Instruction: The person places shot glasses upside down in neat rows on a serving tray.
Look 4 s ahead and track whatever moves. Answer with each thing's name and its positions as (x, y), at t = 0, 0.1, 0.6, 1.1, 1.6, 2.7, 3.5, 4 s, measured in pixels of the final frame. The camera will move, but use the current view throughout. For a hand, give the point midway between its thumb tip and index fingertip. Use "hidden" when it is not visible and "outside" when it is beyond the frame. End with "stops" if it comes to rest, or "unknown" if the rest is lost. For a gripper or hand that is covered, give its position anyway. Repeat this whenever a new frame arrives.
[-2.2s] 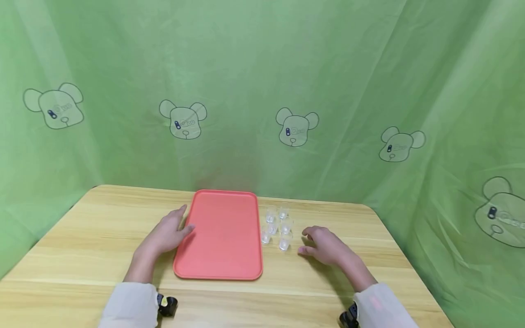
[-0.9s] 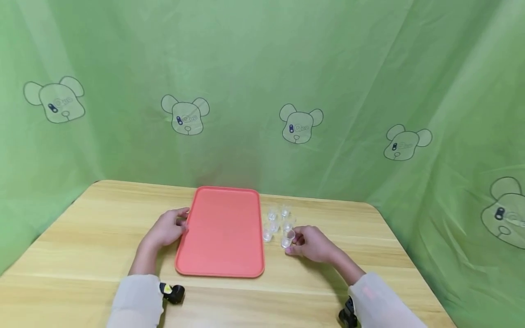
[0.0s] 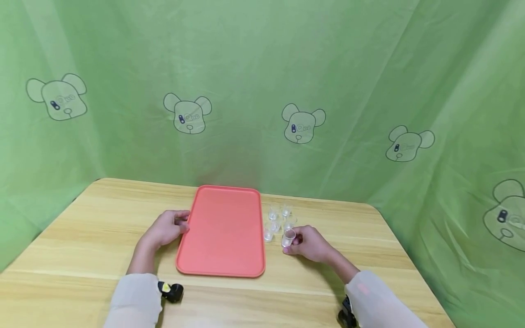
clear shot glass: (288, 239) (288, 238) (288, 237) (283, 219) (269, 206) (228, 189) (215, 192) (213, 201)
right hand: (297, 245) (296, 244) (297, 242) (292, 226) (278, 211) (240, 196) (230, 197) (227, 199)

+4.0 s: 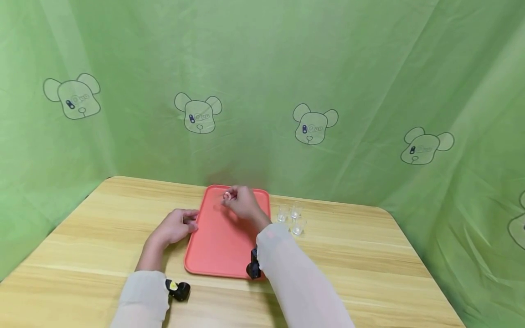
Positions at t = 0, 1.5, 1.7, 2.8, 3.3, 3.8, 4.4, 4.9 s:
right hand: (236, 199) (230, 203) (232, 201) (269, 193) (290, 201) (305, 210) (319, 220) (317, 224)

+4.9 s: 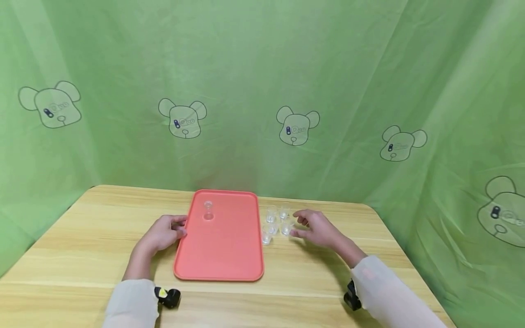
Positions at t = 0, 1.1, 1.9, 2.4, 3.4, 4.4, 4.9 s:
clear shot glass: (287, 228) (288, 228) (289, 227) (294, 220) (271, 200) (242, 196) (240, 198)
right hand: (305, 223) (299, 233) (299, 232) (304, 226) (281, 209) (255, 204) (252, 205)

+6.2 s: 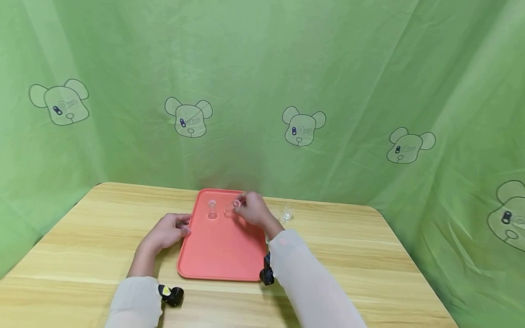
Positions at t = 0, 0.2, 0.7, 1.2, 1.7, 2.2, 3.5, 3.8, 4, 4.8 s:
right hand: (249, 207) (246, 206) (242, 207) (240, 207) (240, 208) (245, 197) (289, 191) (298, 195) (301, 198) (301, 214)

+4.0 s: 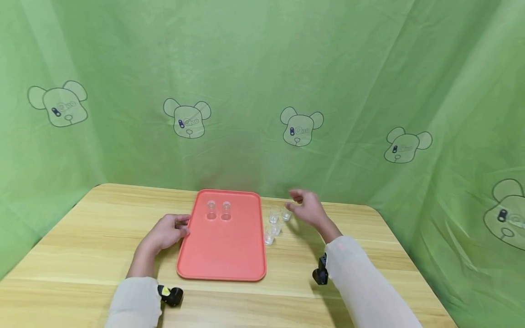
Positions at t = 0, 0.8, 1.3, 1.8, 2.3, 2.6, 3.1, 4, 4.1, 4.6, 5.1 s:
clear shot glass: (287, 215) (287, 213) (288, 214) (288, 213) (291, 202) (290, 194) (281, 186) (261, 185) (258, 186) (250, 192) (247, 202)
right hand: (299, 198) (299, 214) (299, 219) (298, 217) (300, 208) (298, 200) (291, 194) (273, 191) (272, 192) (265, 198) (262, 202)

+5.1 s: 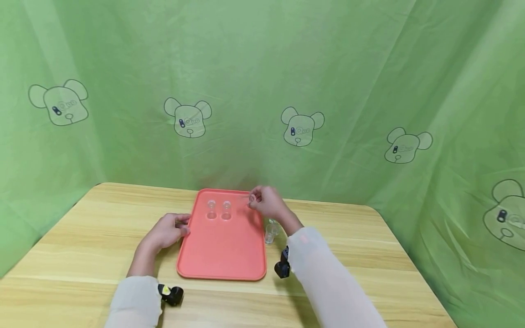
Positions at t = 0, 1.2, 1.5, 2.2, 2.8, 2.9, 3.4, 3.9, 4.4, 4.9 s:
clear shot glass: (248, 201) (242, 210) stops
right hand: (263, 201) (256, 208) (255, 209) (255, 209) (261, 198) (263, 197) (277, 197) (291, 205) (300, 218) (297, 227)

